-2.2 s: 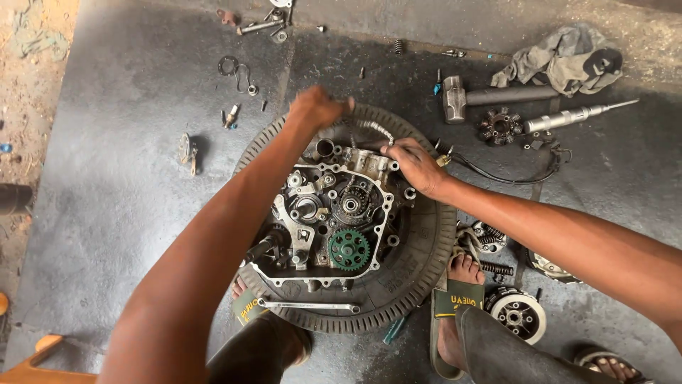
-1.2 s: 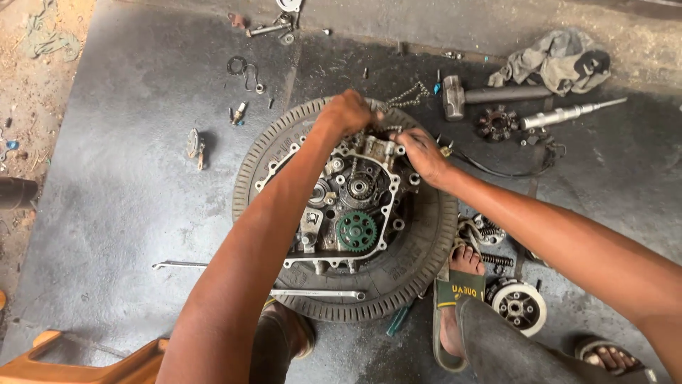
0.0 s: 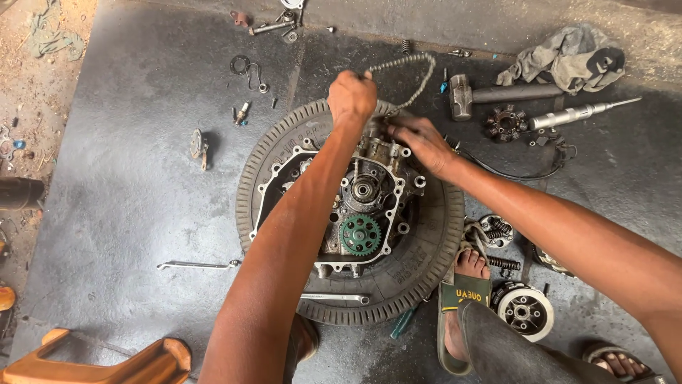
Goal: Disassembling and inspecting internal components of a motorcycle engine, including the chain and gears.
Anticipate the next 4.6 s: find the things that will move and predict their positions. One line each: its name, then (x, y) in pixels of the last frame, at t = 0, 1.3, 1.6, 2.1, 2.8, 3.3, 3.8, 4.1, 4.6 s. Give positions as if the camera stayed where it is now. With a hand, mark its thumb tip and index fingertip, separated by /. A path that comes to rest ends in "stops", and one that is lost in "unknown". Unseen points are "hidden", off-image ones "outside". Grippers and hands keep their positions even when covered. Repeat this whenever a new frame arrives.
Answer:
metal timing chain: (403, 75) (366, 92) (366, 91) (365, 91) (370, 92) (370, 92) (366, 84) (383, 73) (390, 88)
left hand: (368, 71)/(361, 82) (356, 54)/(357, 70) (355, 54)/(355, 76) (357, 55)/(356, 79) (363, 68)/(355, 80) (368, 99)/(348, 90) (357, 82)/(343, 88) (354, 74)/(348, 73) (388, 130)/(371, 119)
right hand: (391, 128)/(382, 126) (390, 145)/(382, 131) (394, 148)/(384, 132) (395, 133)/(385, 131) (390, 137)/(382, 126) (391, 137)/(387, 126) (378, 115)/(373, 110) (397, 54)/(392, 67) (407, 80)/(398, 87)

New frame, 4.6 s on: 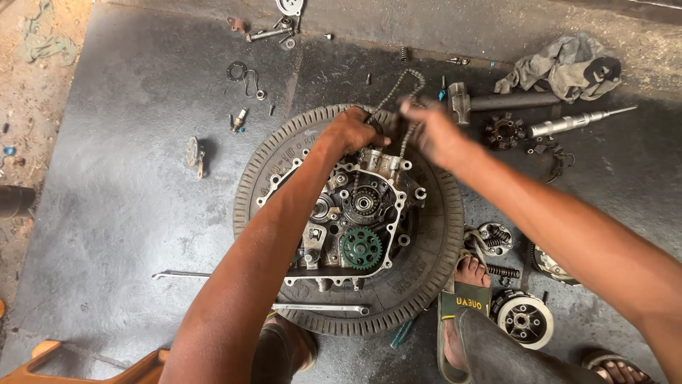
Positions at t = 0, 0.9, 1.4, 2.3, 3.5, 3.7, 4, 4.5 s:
silver engine piston: (377, 143) (385, 143) (384, 145) (386, 155) (379, 159) (379, 160) (385, 158) (385, 158)
left hand: (392, 140)/(375, 129) (400, 140)/(375, 126) (397, 120)/(377, 123) (406, 127)/(385, 129) (394, 154)/(386, 141) (398, 137)/(383, 136) (394, 132)/(380, 134) (375, 120)/(371, 120)
right hand: (411, 91)/(402, 97) (411, 78)/(403, 99) (406, 72)/(398, 95) (418, 41)/(414, 59) (408, 54)/(405, 70) (407, 64)/(405, 76) (407, 56)/(404, 73) (398, 56)/(395, 81)

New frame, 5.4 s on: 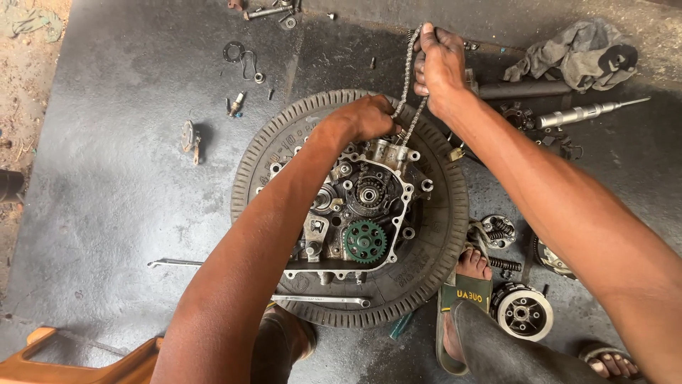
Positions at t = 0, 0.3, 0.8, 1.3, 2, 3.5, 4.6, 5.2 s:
silver engine piston: (393, 134) (389, 137) (392, 135) (387, 136) (395, 134) hidden (389, 134) (415, 119)
left hand: (403, 128)/(393, 119) (415, 118)/(396, 117) (394, 136)/(391, 117) (401, 133)/(385, 115) (405, 122)/(392, 115) (431, 121)/(388, 146) (416, 107)/(398, 119) (389, 67)/(392, 94)
right hand: (426, 21)/(419, 49) (436, 14)/(427, 38) (437, 12)/(430, 38) (434, 15)/(430, 43) (429, 18)/(424, 45) (434, 9)/(426, 33) (434, 12)/(429, 39) (427, 16)/(419, 46)

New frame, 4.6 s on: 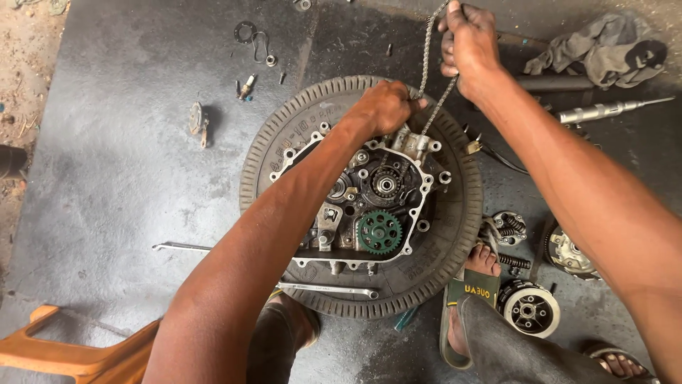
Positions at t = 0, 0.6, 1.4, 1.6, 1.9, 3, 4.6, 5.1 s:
metal timing chain: (426, 69) (416, 68) (399, 83) (399, 87) (408, 90) (398, 88) (404, 82) (406, 80)
silver engine piston: (405, 125) (433, 110) stops
left hand: (429, 99)/(410, 110) (403, 56)/(404, 84) outside/(393, 13) outside/(393, 19) (399, 3)/(389, 22) outside/(388, 19) unknown
right hand: outside/(447, 27) (446, 2)/(435, 34) (395, 54)/(393, 65) (395, 57)/(393, 64) (404, 48)/(403, 65) (394, 64)/(390, 79) (400, 65)/(402, 76) (409, 43)/(407, 53)

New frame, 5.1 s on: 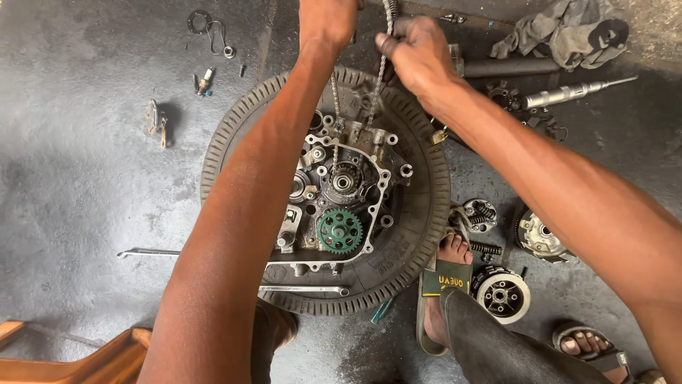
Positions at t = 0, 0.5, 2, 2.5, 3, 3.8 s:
metal timing chain: (378, 77) (390, 69) (373, 90) (388, 79) (398, 72) (355, 73)
silver engine piston: (368, 107) (368, 107) (368, 107) (368, 107) (368, 107) (353, 113)
left hand: outside/(356, 5) (346, 9)/(343, 35) unknown
right hand: (378, 38)/(378, 48) (396, 19)/(392, 32) (348, 84)/(345, 69) (372, 48)/(376, 39) outside/(392, 6) (360, 121)/(362, 93)

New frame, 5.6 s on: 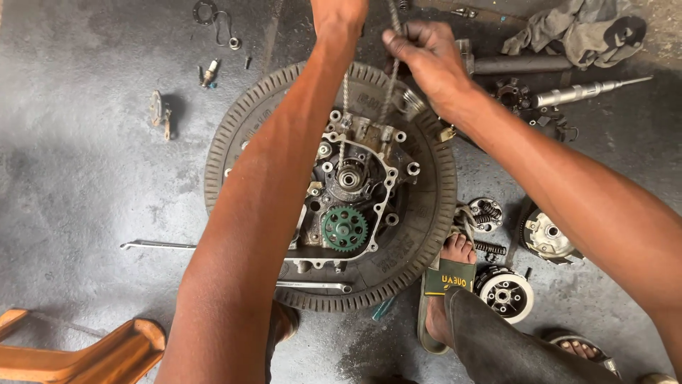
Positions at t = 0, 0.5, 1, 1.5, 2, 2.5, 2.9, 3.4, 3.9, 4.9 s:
metal timing chain: (392, 75) (387, 77) (356, 91) (318, 107) stops
silver engine piston: (410, 103) (410, 103) (377, 99) (368, 99) stops
right hand: (384, 41)/(383, 56) (378, 53)/(379, 61) (366, 99)/(363, 75) (389, 92)/(386, 79) (390, 77)/(410, 74) (387, 78)/(389, 86) (384, 76)/(387, 77) (390, 73)/(384, 92) (392, 78)/(408, 81) (387, 82)/(409, 88)

